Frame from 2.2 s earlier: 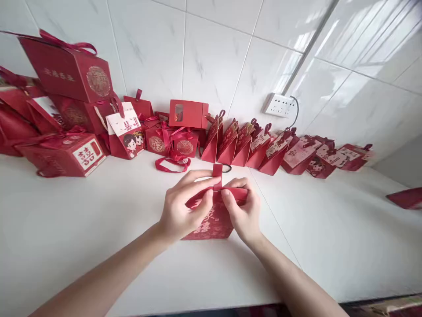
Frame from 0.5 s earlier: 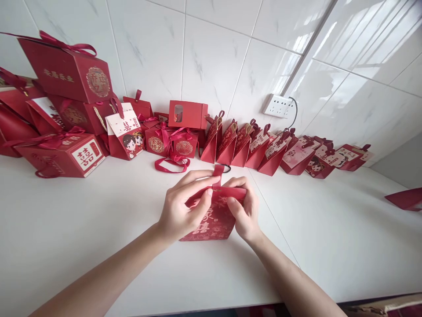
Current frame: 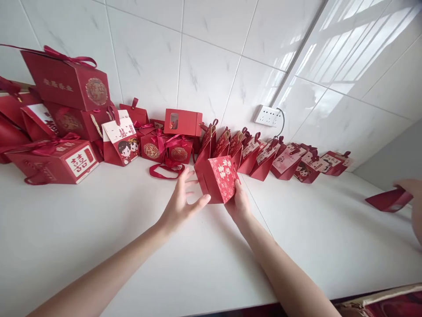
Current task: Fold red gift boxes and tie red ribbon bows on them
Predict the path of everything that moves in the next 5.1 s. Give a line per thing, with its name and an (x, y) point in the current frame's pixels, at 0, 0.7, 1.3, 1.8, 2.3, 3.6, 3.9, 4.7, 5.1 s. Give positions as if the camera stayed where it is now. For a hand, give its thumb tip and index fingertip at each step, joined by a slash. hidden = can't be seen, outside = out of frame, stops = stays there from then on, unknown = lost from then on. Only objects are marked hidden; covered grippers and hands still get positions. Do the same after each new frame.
red triangular gift box with floral print: (217, 179) (236, 197) (227, 188) (218, 176) (208, 187) hidden hidden hidden hidden
left hand: (208, 193)/(192, 166) (213, 218)/(224, 191) (208, 214)/(206, 178) (205, 203)/(198, 174) (189, 175)/(199, 192) unknown
right hand: (234, 174)/(227, 177) (239, 185)/(224, 180) (233, 178)/(224, 182) (236, 177)/(235, 173) (229, 177)/(221, 188) outside unknown

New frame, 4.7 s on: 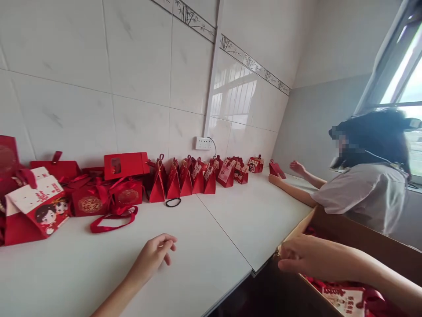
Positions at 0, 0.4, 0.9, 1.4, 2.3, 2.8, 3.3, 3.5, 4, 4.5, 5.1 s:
red square gift box with gold emblem and ribbon bow: (7, 156) (7, 156) (7, 156) outside (166, 215) (164, 226) (159, 214) (163, 216) (158, 210) (157, 215) (156, 216)
left hand: (175, 238)/(177, 243) (166, 238)/(171, 238) (17, 221)/outside outside (144, 225)/(141, 218) (161, 236)/(151, 210) (157, 234)/(136, 204) (154, 239)/(142, 204) (142, 214)/(144, 207) (142, 214)/(138, 225) (141, 214)/(137, 225)
right hand: (279, 261)/(291, 265) (165, 243)/(169, 256) (150, 234)/(157, 245) (150, 235)/(157, 246) (183, 197)/(177, 208) (176, 204)/(167, 203) (180, 204)/(165, 204) (176, 202)/(176, 208) (164, 216)/(165, 203) (165, 213)/(177, 218) (162, 219)/(175, 223)

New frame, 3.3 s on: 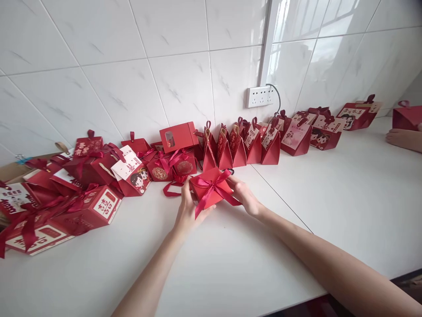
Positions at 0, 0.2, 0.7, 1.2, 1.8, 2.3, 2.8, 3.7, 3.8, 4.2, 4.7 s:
red square gift box with gold emblem and ribbon bow: (212, 189) (216, 191) (210, 185) (209, 190) (208, 191) (207, 190) (205, 191) (201, 201) (199, 203) (197, 203) (197, 205)
left hand: (213, 205)/(189, 176) (210, 209)/(195, 176) (195, 187)/(197, 179) (196, 187)/(194, 194) (194, 187)/(193, 194) (193, 187)/(193, 194) (193, 187)/(191, 193) (173, 178)/(172, 185) (154, 180)/(156, 186) (122, 188)/(127, 189) (189, 192)/(186, 193)
right hand: (235, 181)/(216, 177) (229, 176)/(229, 181) (217, 191)/(216, 176) (218, 188)/(232, 193) (216, 193)/(230, 197) (220, 189)/(230, 196) (216, 197)/(227, 197) (251, 163)/(262, 174) (262, 160)/(274, 173) (271, 168)/(275, 186) (213, 200)/(217, 211)

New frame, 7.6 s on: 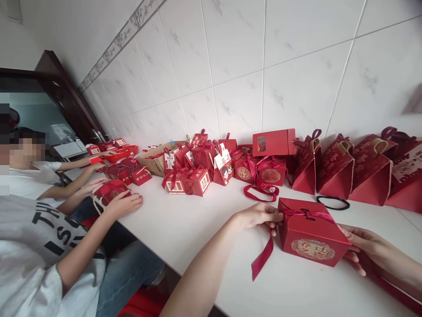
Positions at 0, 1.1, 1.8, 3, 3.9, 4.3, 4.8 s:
red square gift box with gold emblem and ribbon bow: (310, 232) (310, 232) (312, 233) (305, 225) (315, 243) stops
left hand: (291, 216)/(279, 223) (291, 217)/(280, 223) (290, 218)/(281, 225) (281, 207)/(264, 210) (288, 227)/(278, 239) (286, 226)/(272, 237) (291, 229)/(280, 240)
right hand: (329, 226)/(333, 248) (331, 225)/(340, 249) (334, 230)/(343, 248) (347, 224)/(364, 237) (347, 240)/(359, 264) (352, 244)/(367, 269) (347, 243)/(360, 267)

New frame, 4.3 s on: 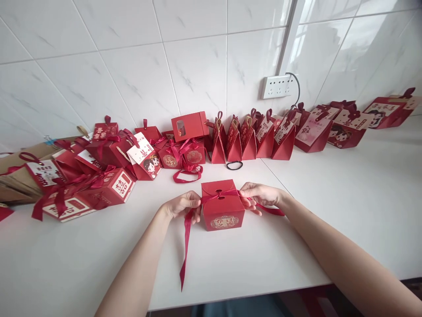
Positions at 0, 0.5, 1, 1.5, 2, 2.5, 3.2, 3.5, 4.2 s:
red square gift box with gold emblem and ribbon bow: (222, 206) (222, 205) (226, 214) (227, 214) (230, 218) (227, 214) stops
left hand: (202, 202)/(196, 215) (205, 203)/(201, 215) (205, 211)/(205, 221) (206, 213)/(205, 223) (204, 217)/(207, 224) (203, 215)/(201, 226) (200, 208)/(199, 222) (203, 213)/(201, 221) (205, 212)/(202, 223)
right hand: (239, 194)/(248, 206) (237, 195)/(245, 206) (242, 207)/(252, 213) (241, 206)/(252, 212) (243, 207)/(254, 214) (244, 205)/(253, 214) (252, 189)/(249, 212) (241, 198)/(251, 212) (240, 209)/(252, 217)

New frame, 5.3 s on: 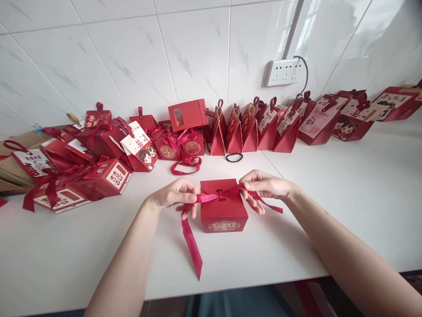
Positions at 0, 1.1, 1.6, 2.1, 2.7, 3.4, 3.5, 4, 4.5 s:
red square gift box with gold emblem and ribbon bow: (223, 207) (224, 211) (223, 212) (224, 212) (223, 213) (224, 216) stops
left hand: (198, 200)/(188, 206) (209, 184)/(207, 188) (218, 175)/(216, 177) (217, 186)/(213, 187) (216, 195)/(213, 200) (217, 188)/(221, 203) (217, 189)/(221, 203) (215, 189)/(218, 205) (213, 193)/(217, 207)
right hand: (242, 186)/(247, 200) (218, 187)/(219, 182) (217, 191)/(215, 196) (216, 189)/(216, 194) (219, 190)/(224, 191) (221, 187)/(221, 190) (220, 187)/(221, 190) (232, 193)/(226, 201) (221, 200)/(222, 201)

